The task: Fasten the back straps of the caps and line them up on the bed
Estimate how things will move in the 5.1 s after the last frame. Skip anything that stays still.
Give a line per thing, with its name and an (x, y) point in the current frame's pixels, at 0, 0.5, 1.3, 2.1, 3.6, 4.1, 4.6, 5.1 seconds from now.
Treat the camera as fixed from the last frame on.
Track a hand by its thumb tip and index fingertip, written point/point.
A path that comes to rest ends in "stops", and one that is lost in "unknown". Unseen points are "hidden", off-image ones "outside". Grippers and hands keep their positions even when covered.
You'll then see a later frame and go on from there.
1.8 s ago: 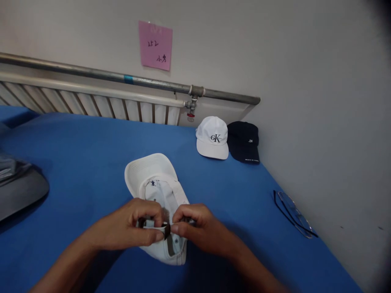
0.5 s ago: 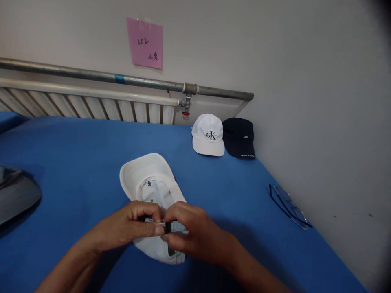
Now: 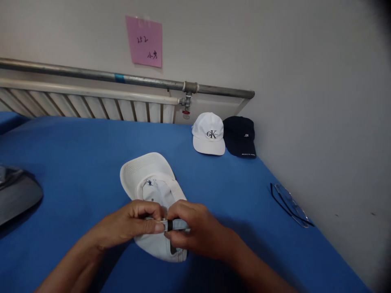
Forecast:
left hand: (165, 227)/(155, 232) (165, 223)/(156, 227) (166, 235)/(156, 234) (158, 236)/(152, 234) (166, 228)/(159, 215) (169, 235)/(165, 236) (167, 230)/(158, 234) (166, 230)/(157, 238)
right hand: (171, 234)/(167, 223) (172, 233)/(168, 216) (169, 243)/(168, 237) (163, 245)/(168, 238) (168, 217)/(176, 220) (172, 220)/(176, 225) (169, 230)/(182, 234) (168, 234)/(181, 238)

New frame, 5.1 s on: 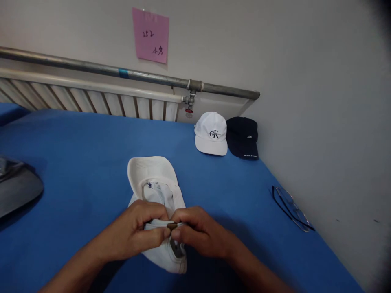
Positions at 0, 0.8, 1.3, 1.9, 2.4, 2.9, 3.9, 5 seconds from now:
white cap with dark polo logo: (158, 207) (158, 208) (155, 210) (150, 212) (152, 211) (151, 211) (149, 210) (153, 208)
left hand: (168, 230)/(159, 238) (156, 224)/(168, 211) (158, 215)/(165, 222) (154, 218)/(159, 234) (154, 230)/(167, 204) (163, 225)/(169, 204) (164, 221)/(169, 204) (165, 217)/(166, 202)
right hand: (171, 234)/(183, 238) (173, 222)/(168, 212) (175, 232)/(169, 235) (167, 244)/(167, 255) (167, 240)/(166, 241) (170, 228)/(175, 230) (173, 227)/(167, 231) (175, 219)/(174, 215)

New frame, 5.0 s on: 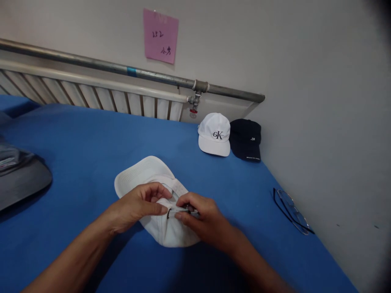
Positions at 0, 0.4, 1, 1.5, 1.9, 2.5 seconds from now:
left hand: (169, 211)/(170, 196) (170, 212)/(172, 200) (168, 209)/(166, 196) (166, 217)/(166, 203) (166, 218)/(170, 209) (168, 220)/(173, 215)
right hand: (178, 214)/(177, 209) (177, 212)/(178, 218) (179, 212)/(179, 211) (178, 208)/(176, 207) (180, 223)/(172, 213) (190, 219)/(180, 216)

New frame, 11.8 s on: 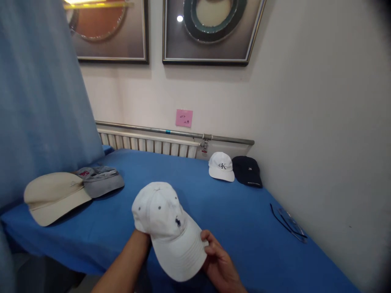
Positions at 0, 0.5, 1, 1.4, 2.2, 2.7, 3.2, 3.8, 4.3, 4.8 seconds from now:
white cap with dark polo logo: (167, 228) (166, 233) (176, 219) (184, 213) (176, 220) (181, 237) (188, 235) (191, 225) (191, 220) (192, 221)
right hand: (204, 246)/(204, 237) (200, 238)/(197, 226) (207, 234)/(207, 223) (208, 231)/(208, 220) (206, 231)/(203, 219) (208, 226)/(203, 223) (215, 225)/(211, 224) (219, 221)/(209, 220) stops

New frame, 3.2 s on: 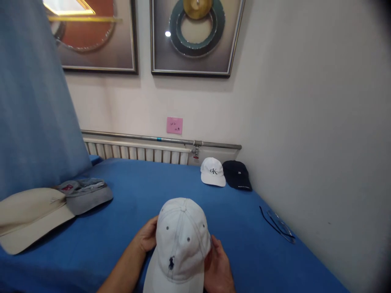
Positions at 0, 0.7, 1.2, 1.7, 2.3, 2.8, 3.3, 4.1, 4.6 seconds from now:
white cap with dark polo logo: (180, 247) (183, 236) (183, 231) (184, 231) (183, 238) (180, 257) (179, 266) (158, 231) (171, 208)
left hand: (169, 217)/(178, 215) (169, 214)/(181, 213) (168, 216)/(178, 211) (169, 216)/(179, 212) (163, 210)/(173, 210) (163, 218)/(168, 218) (161, 233)/(168, 226) (144, 229)/(144, 217) (157, 200)/(159, 192)
right hand: (207, 234)/(203, 233) (211, 229)/(201, 229) (210, 227)/(200, 228) (211, 230)/(203, 229) (209, 227)/(199, 228) (208, 229)/(201, 226) (207, 229)/(201, 227) (189, 267)/(178, 253) (193, 226)/(192, 229)

